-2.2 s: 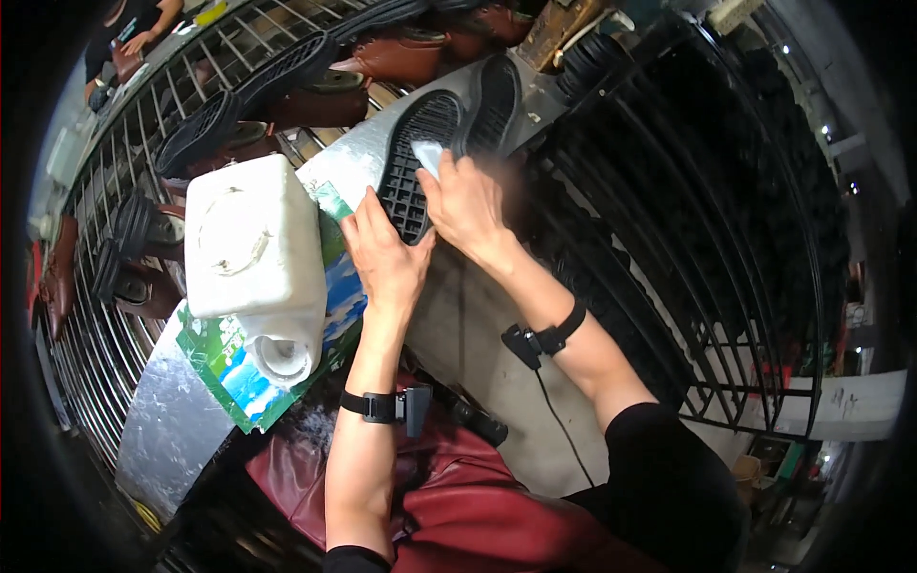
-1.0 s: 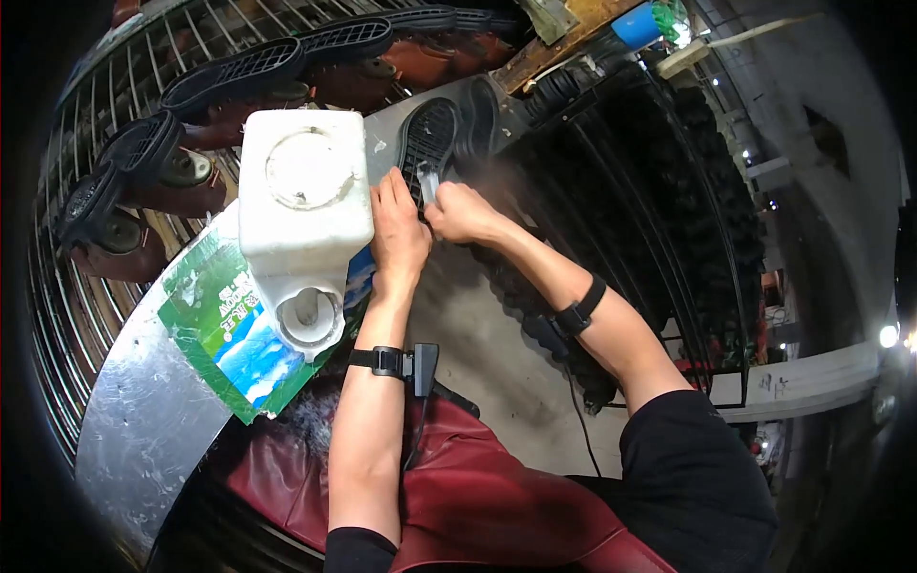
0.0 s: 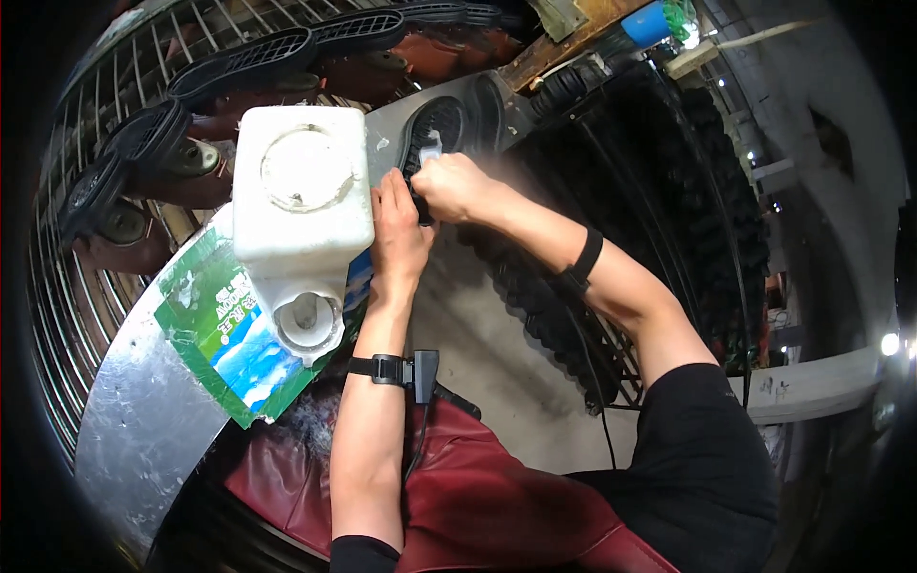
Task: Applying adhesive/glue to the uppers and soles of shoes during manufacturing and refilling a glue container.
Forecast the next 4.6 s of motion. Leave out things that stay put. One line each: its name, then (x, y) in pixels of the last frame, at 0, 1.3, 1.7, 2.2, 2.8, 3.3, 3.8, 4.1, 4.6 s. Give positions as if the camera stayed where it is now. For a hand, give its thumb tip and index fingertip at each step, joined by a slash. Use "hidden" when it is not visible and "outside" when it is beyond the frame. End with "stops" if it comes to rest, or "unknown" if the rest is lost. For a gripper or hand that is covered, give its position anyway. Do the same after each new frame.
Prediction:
glue brush with translucent white handle: (430, 152) (434, 194) (445, 161) (483, 142) (524, 110) (489, 111) (491, 151) (501, 157) (491, 118)
left hand: (427, 221)/(398, 170) (427, 220)/(398, 170) (432, 219)/(398, 167) (423, 218)/(391, 163) (492, 176)/(479, 131) (490, 181)/(472, 139) stops
right hand: (437, 201)/(435, 193) (446, 205)/(443, 225) (462, 180)/(472, 181) (499, 151)/(497, 163) (530, 113)/(526, 122) (490, 137)/(489, 132) (505, 183)/(509, 176) (515, 156)/(520, 152) (503, 114)/(507, 104)

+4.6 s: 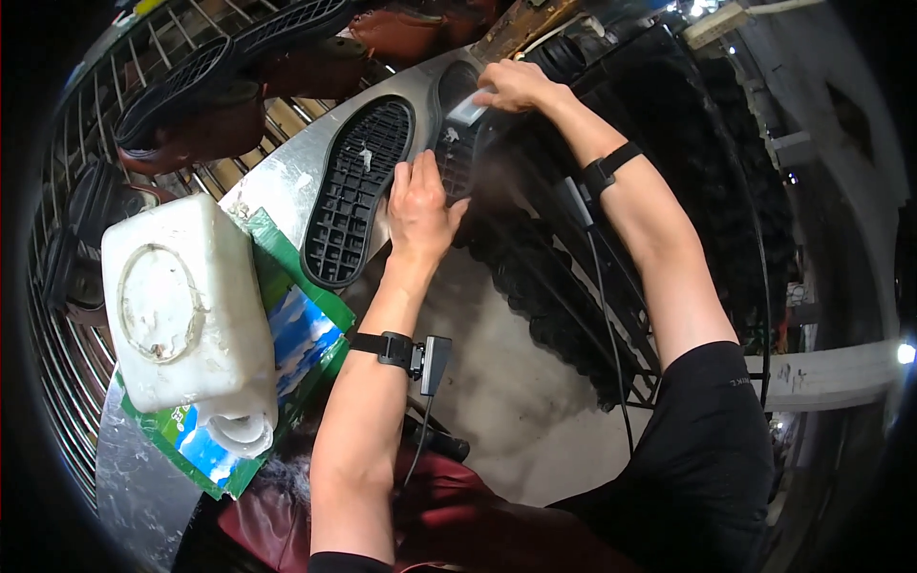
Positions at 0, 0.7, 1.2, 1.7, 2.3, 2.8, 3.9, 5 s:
glue brush with translucent white handle: (467, 110) (485, 79) (504, 122) (523, 160) (364, 203) (354, 241) (424, 200) (443, 460)
left hand: (461, 202)/(433, 151) (466, 201)/(438, 150) (467, 199)/(438, 147) (432, 249)/(407, 202) (358, 278)/(294, 230) (359, 275)/(292, 230) (365, 270)/(306, 231) (382, 527)/(383, 531)
right hand: (480, 105)/(487, 91) (490, 82)/(503, 73) (514, 121)/(535, 120) (544, 158)/(542, 197) (371, 200)/(390, 177) (378, 244)/(396, 232) (465, 201)/(467, 234) (472, 439)/(482, 467)

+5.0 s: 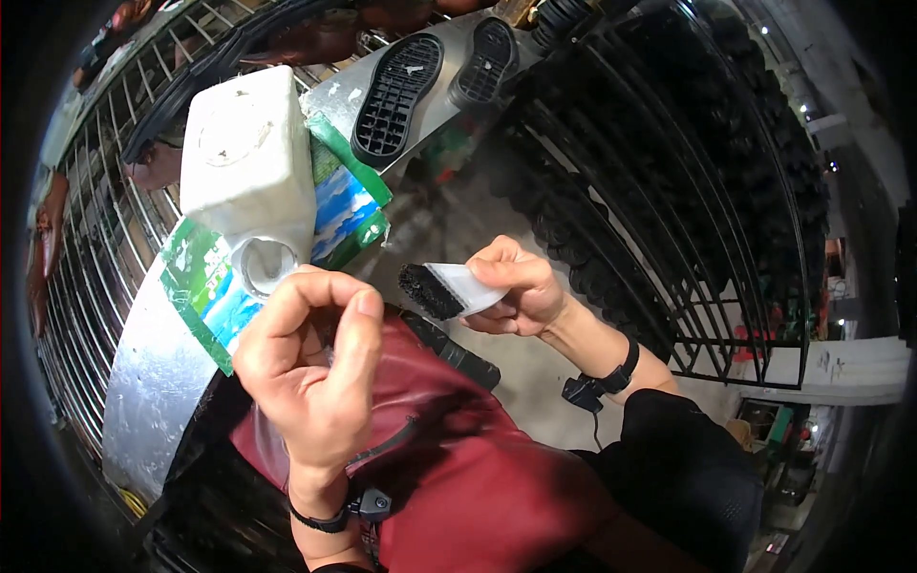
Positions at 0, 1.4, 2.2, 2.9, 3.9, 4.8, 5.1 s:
glue brush with translucent white handle: (453, 289) (450, 302) (448, 311) (454, 284) (434, 309) (334, 120) hidden
left hand: (370, 297)/(369, 302) (350, 354)/(336, 341) (392, 317)/(400, 304) (341, 333)/(332, 318) (384, 286)/(376, 297) (242, 500)/(242, 490) (224, 473)/(218, 463)
right hand: (481, 261)/(493, 308) (469, 278)/(504, 321) (461, 287)/(493, 329) (448, 305)/(496, 343) (444, 313)/(480, 363) (335, 127)/(331, 158) (369, 143)/(375, 172)

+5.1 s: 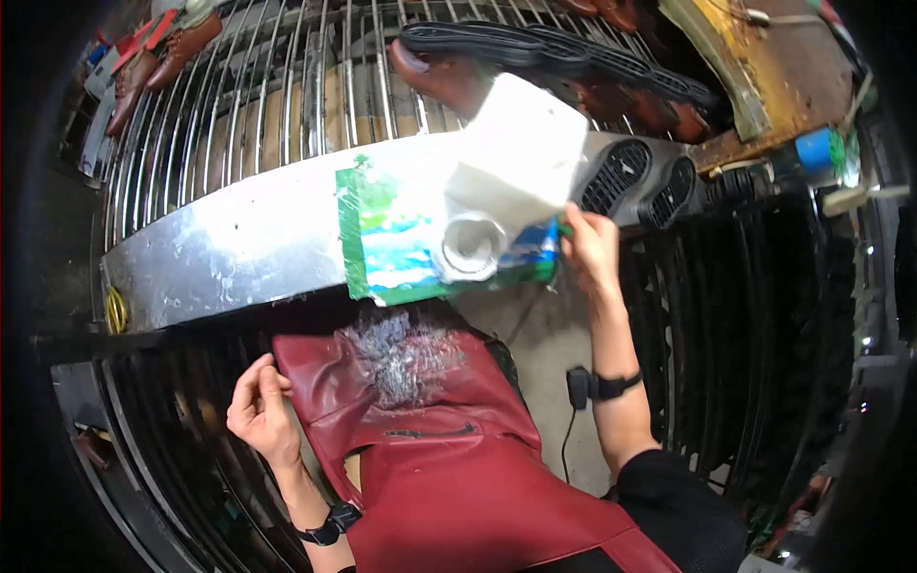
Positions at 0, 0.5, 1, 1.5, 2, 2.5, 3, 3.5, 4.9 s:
empty black metal rack: (179, 458) (179, 458) outside outside outside outside outside outside hidden
left hand: (265, 370)/(264, 357) (121, 458)/(143, 487) unknown
right hand: (573, 202)/(561, 225) (217, 64)/(235, 88) (78, 385)/(68, 357) outside outside outside outside outside outside

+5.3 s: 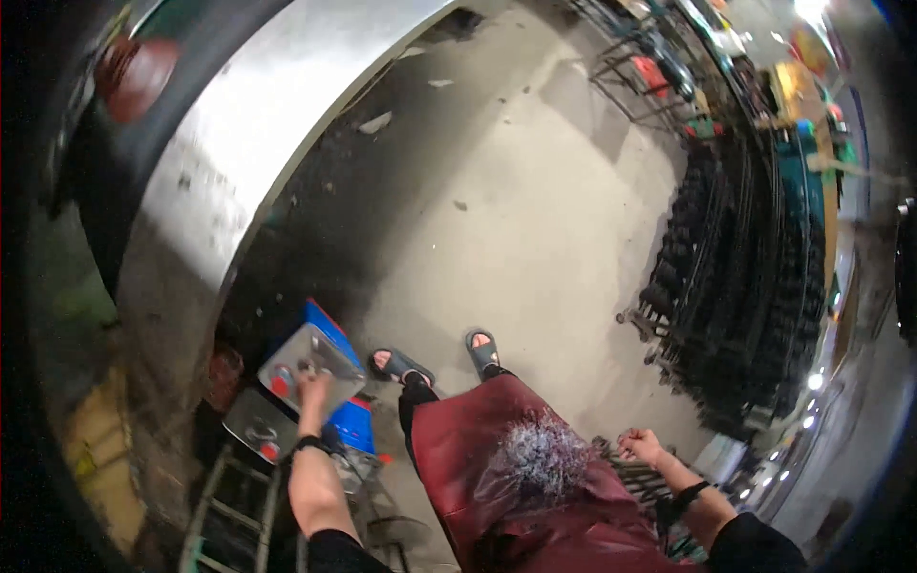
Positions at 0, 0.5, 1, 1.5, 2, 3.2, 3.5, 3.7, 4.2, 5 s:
white plastic glue jug: (739, 45) (739, 45) (739, 45) (739, 45) (739, 45) (735, 42) (739, 43) (746, 46) (763, 51) (808, 63)
blue and silver metal glue can: (314, 361) (444, 319) outside outside outside stops
small red can cap: (281, 385) (411, 298) hidden hidden hidden hidden hidden hidden hidden hidden
left hand: (323, 372)/(316, 378) (458, 300)/(466, 332) unknown
right hand: (621, 442)/(619, 441) (624, 389)/(618, 393) (698, 197)/(691, 197) (661, 250)/(653, 258) (705, 66)/(702, 70) (742, 49)/(748, 39) (745, 48)/(752, 41) (752, 51)/(760, 45) (771, 54)/(780, 54) (815, 57)/(827, 74)

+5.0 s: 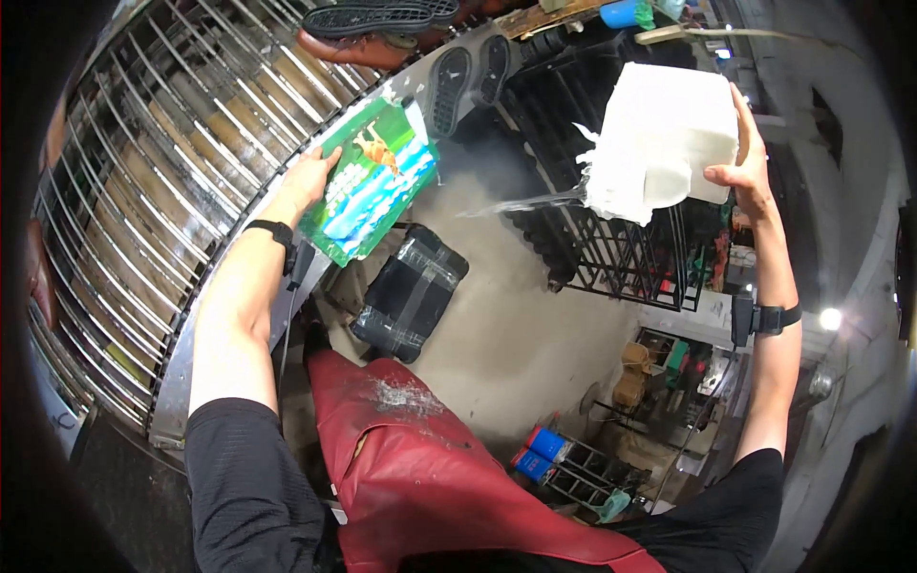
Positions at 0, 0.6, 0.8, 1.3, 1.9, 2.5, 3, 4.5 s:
white plastic glue jug: (662, 139) (637, 189) (533, 225) (383, 445) (479, 536) (538, 517) (551, 521) (535, 517)
left hand: (318, 176)/(340, 148) (299, 218)/(293, 203) (366, 341)/(358, 328) (457, 464)/(441, 459) (528, 534)/(526, 545) (550, 515)/(551, 519) (560, 520)/(561, 522) (545, 516)/(546, 516)
right hand: (710, 170)/(727, 85) (682, 226)/(685, 180) (578, 257)/(575, 220) (433, 430)/(385, 424) (495, 535)/(473, 526) (538, 519)/(515, 517) outside outside

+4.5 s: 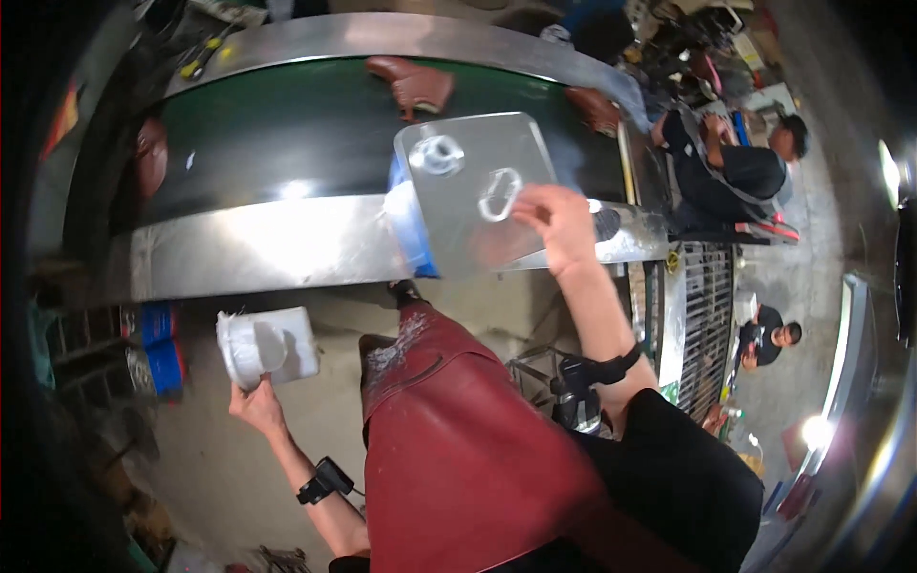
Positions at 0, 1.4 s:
left hand: (260, 368)/(247, 364) (268, 382)/(257, 382)
right hand: (546, 181)/(539, 182) (490, 159)/(501, 191)

